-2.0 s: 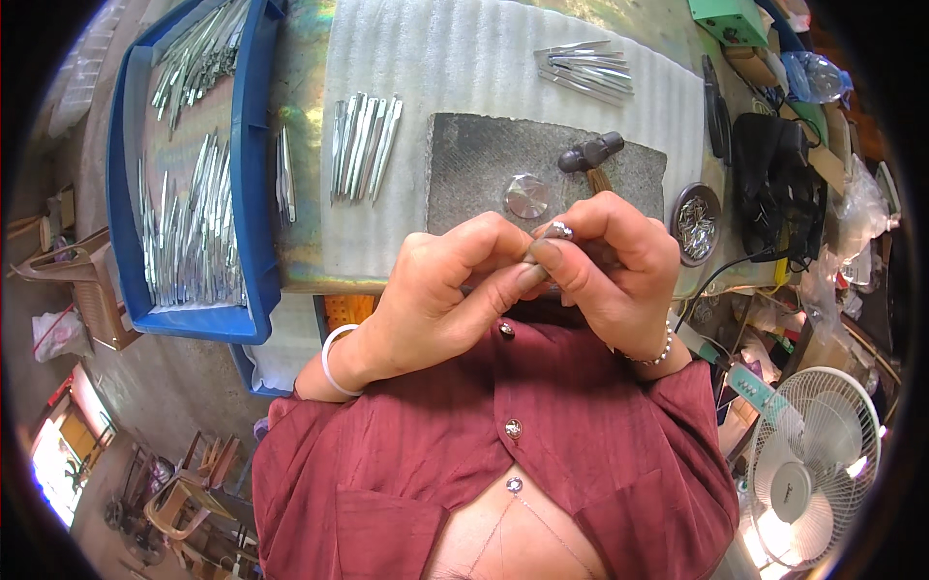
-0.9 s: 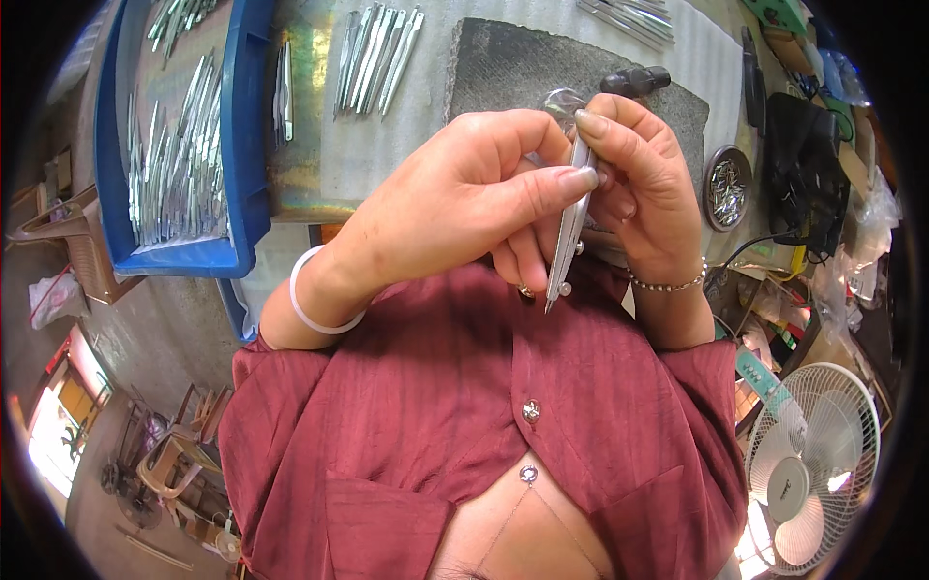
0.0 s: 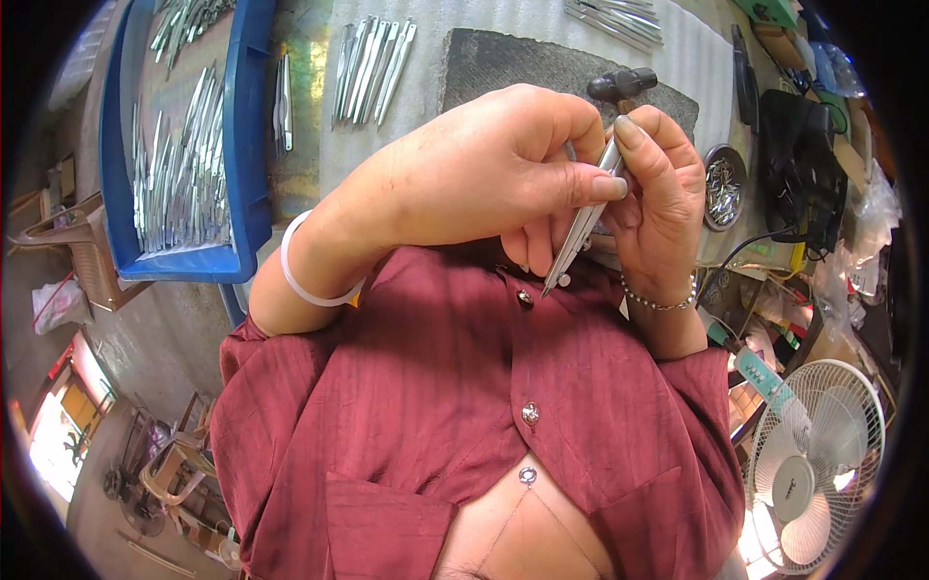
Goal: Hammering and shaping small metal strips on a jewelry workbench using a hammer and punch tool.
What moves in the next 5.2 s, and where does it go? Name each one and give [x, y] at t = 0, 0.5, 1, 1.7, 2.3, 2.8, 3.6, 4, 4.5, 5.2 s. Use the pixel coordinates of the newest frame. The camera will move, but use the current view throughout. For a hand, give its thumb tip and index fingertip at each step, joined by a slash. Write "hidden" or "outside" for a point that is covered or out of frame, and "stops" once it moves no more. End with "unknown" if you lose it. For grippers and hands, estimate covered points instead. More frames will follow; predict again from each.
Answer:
slim metal compass leg with knob: [586, 222] [604, 211] [619, 209] [722, 109] [706, 90] stops
tapered silver metal strip: [579, 217] [604, 205] [627, 201] [545, 123] [542, 159] [503, 220] [474, 200] [477, 200] [458, 199] [333, 76]
left hand: [616, 183]/[589, 192] [652, 180]/[608, 179] [670, 183]/[631, 178] [553, 128]/[549, 106] [499, 153]/[499, 147] [503, 241]/[499, 225] [477, 214]/[484, 195] [478, 211]/[484, 192] [458, 208]/[454, 189] [343, 59]/[333, 44]
right hand: [631, 119]/[626, 147] [658, 126]/[652, 148] unknown

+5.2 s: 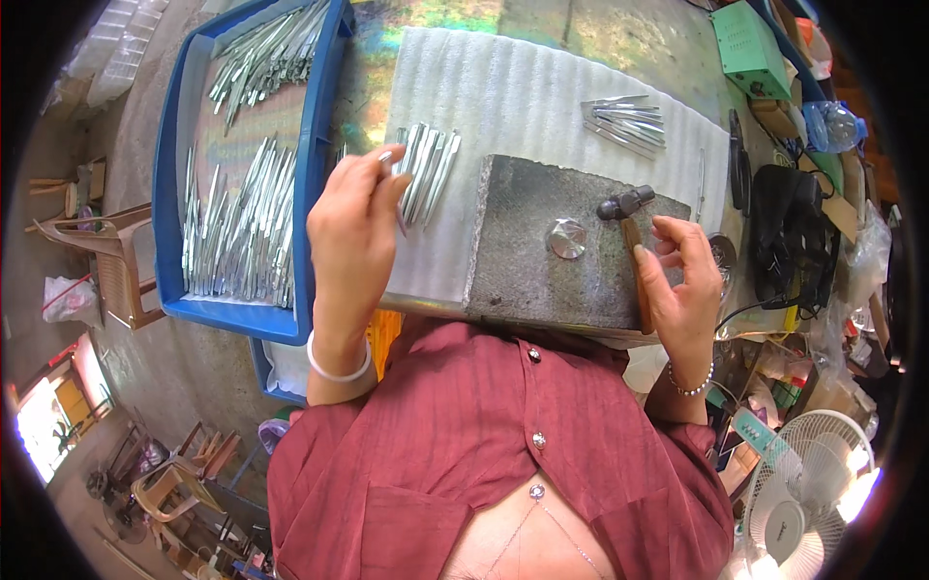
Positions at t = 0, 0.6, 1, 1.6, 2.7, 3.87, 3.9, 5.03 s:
ball-peen hammer with wooden handle: [633, 244] [634, 245] [635, 253] [629, 249] [727, 260] [737, 262] [737, 262] [654, 251]
tapered silver metal strip: hidden hidden hidden [602, 94] [510, 245] [472, 244] [471, 242] [520, 238]
left hand: [404, 176]/[395, 157] [523, 115]/[509, 99] [600, 103]/[586, 94] [592, 105]/[575, 96] [516, 250]/[524, 243] [517, 258]/[522, 246] [518, 257]/[520, 245] [547, 261]/[561, 257]
right hand: [646, 256]/[660, 221] [636, 274]/[645, 231] [633, 272]/[642, 239] [629, 267]/[636, 240] [709, 267]/[721, 266] [720, 264]/[721, 269] [720, 264]/[720, 271] [605, 274]/[609, 265]

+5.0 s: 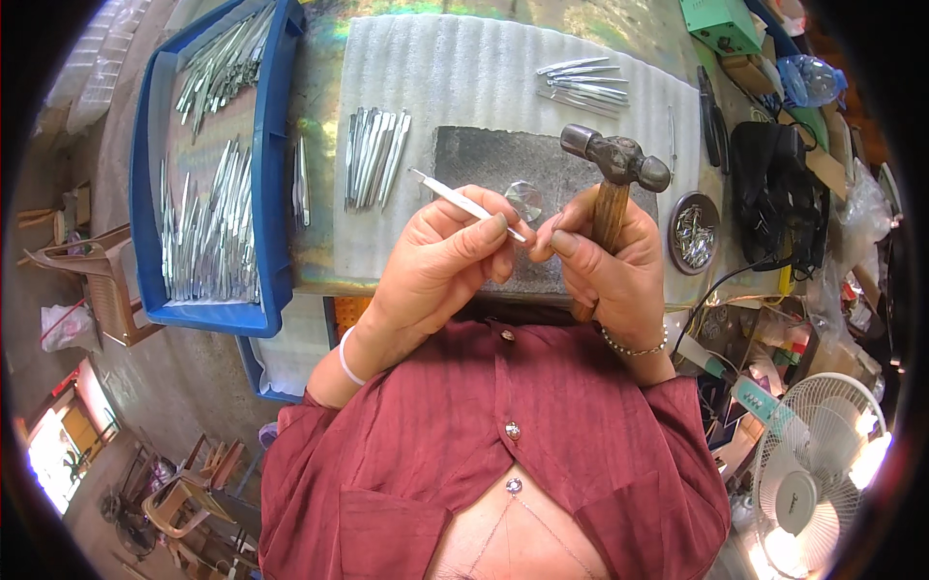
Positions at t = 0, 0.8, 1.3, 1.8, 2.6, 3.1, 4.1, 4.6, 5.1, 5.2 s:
ball-peen hammer with wooden handle: [611, 203] [593, 241] [535, 198] [604, 198] [604, 209] [630, 232] [670, 307] [668, 342] [650, 292] [713, 279]
tapered silver metal strip: [464, 203] [473, 215] [412, 198] [456, 186] [461, 190] [544, 244] [540, 228] [545, 229] [544, 223] [500, 193]
tiny metal pin: [534, 244] [529, 228] [477, 222] hidden hidden hidden hidden hidden hidden hidden
left hand: [495, 224]/[510, 219] [493, 217]/[515, 216] [428, 204]/[445, 195] [504, 208]/[508, 201] [503, 208]/[511, 200] [509, 231]/[535, 211] [517, 223]/[534, 213] [517, 224]/[529, 217] [512, 225]/[526, 217] [527, 221]/[530, 213]
right hand: [560, 233]/[564, 223] [538, 238]/[555, 231] [528, 231]/[540, 179] [595, 224]/[592, 180] [577, 233]/[580, 200] [568, 265]/[572, 232] [649, 334]/[668, 277] [659, 349]/[675, 292] [657, 325]/[675, 259] [683, 314]/[704, 254]

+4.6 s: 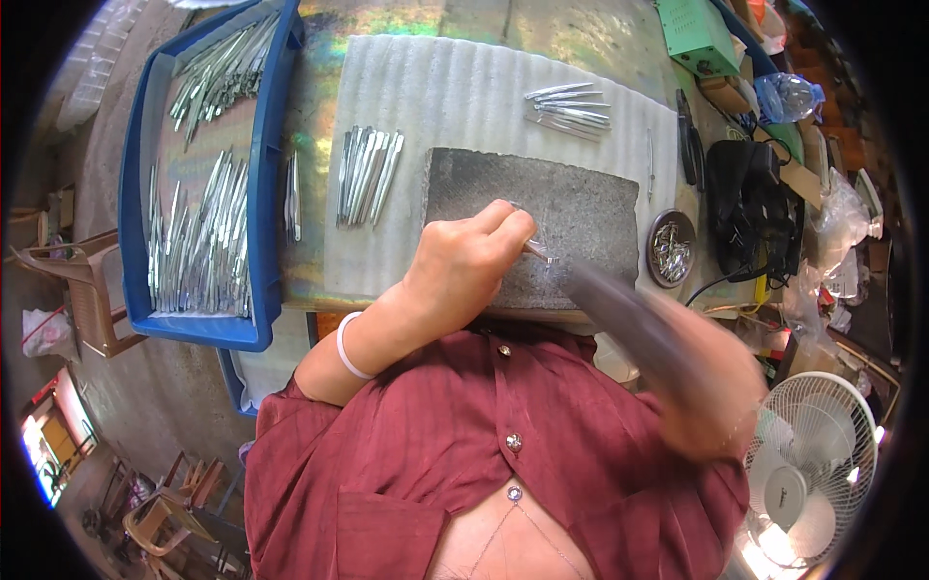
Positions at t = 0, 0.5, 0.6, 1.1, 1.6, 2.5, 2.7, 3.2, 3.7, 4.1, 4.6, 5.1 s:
ball-peen hammer with wooden handle: [653, 345] [636, 301] [691, 288] [577, 210] stops
slim metal compass leg with knob: [650, 161] [650, 161] [650, 161] [650, 161] [651, 152] [547, 251] [553, 257] [557, 266] [549, 254] [527, 292] [535, 295] [545, 296]
tapered silver metal strip: [531, 248] [531, 243] [491, 214] [439, 180] [450, 198] [527, 255] [532, 263] [537, 273] [532, 269] [520, 289] [529, 293] [540, 293]
left hand: [504, 243]/[517, 236] [500, 244]/[514, 237] [516, 241]/[519, 233] [464, 192]/[485, 193] [467, 215]/[480, 200] [518, 272]/[523, 253] [520, 281]/[525, 262] [527, 290]/[533, 273] [531, 290]/[528, 281] [534, 260]/[524, 263] [554, 257]/[532, 262] [570, 268]/[547, 269]
right hand: [643, 355]/[657, 301] [641, 333]/[657, 272] [664, 322]/[683, 267] [588, 252]/[589, 203] [653, 152]/[662, 138] [547, 262]/[552, 246] [543, 267]/[548, 246] [542, 279]/[553, 259] [539, 265]/[552, 263] [543, 208]/[549, 230] [555, 211]/[554, 229] [576, 221]/[574, 242]

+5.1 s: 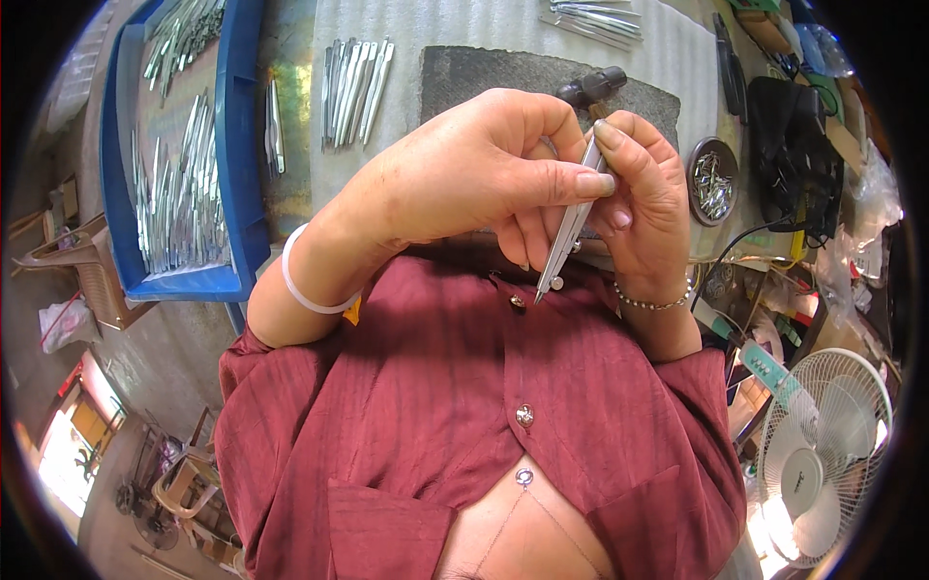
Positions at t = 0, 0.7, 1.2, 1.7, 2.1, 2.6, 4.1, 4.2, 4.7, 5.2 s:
slim metal compass leg with knob: [573, 220] [690, 88] [688, 76] stops
tapered silver metal strip: [568, 216] [455, 122] [554, 185] [502, 223] [499, 200] [513, 184] [469, 240] [462, 238] [449, 235] [457, 229]
left hand: [608, 183]/[577, 185] [442, 116]/[442, 98] [502, 196]/[494, 181] [501, 239]/[506, 219] [496, 224]/[493, 212] [506, 198]/[512, 196] [479, 244]/[461, 232] [476, 243]/[456, 232] [461, 229]/[450, 220] [471, 228]/[458, 223]
right hand: [613, 126]/[610, 153] [689, 40]/[693, 44] [574, 185]/[564, 163] [498, 185]/[499, 181] [489, 170]/[486, 160] [503, 145]/[502, 140] [465, 179]/[449, 173] [462, 176]/[443, 172] [452, 163]/[434, 160] [456, 166]/[451, 164]

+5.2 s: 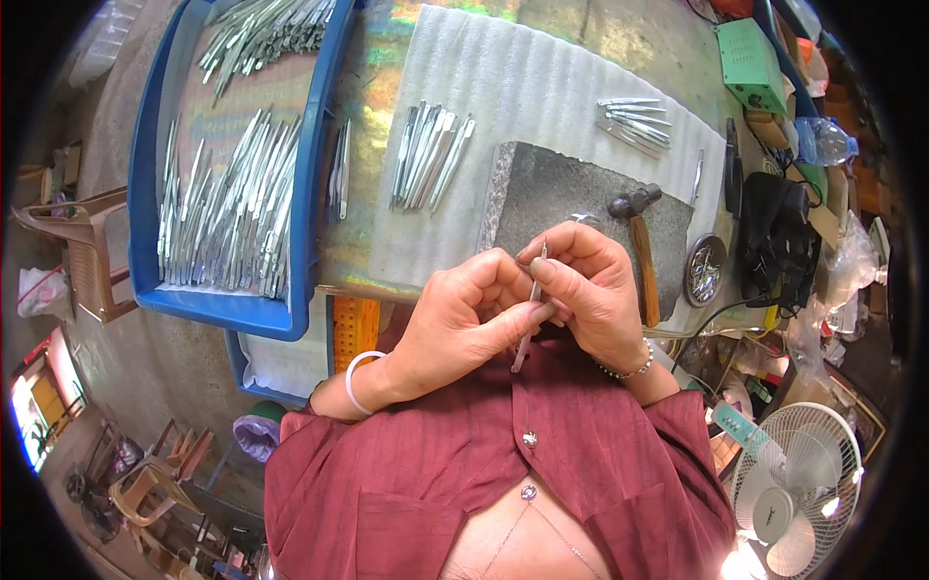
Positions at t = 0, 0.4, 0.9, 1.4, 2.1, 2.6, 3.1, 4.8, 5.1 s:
ball-peen hammer with wooden handle: [642, 244] [642, 244] [642, 244] [641, 240] [656, 269] [716, 264] [712, 254] [623, 249] [626, 250]
tapered silver metal strip: [530, 310] [527, 304] [407, 225] [411, 146] hidden hidden hidden hidden hidden
tapered silver metal strip: hidden hidden hidden hidden [608, 111] [595, 120] [529, 235] [520, 220] [517, 218]
left hand: [539, 309]/[527, 303] [536, 305]/[531, 291] [394, 218]/[413, 202] [432, 142]/[416, 119] [605, 111]/[589, 97] [575, 118]/[578, 104] [525, 239]/[519, 229] [536, 253]/[553, 243] [542, 255]/[552, 243]
right hand: [541, 261]/[532, 255] [558, 255]/[550, 253] [557, 279]/[551, 248] [642, 263]/[657, 235] [655, 289]/[668, 264] [704, 273]/[712, 269] [704, 262]/[708, 266] [582, 297]/[582, 277] [580, 289]/[588, 274]

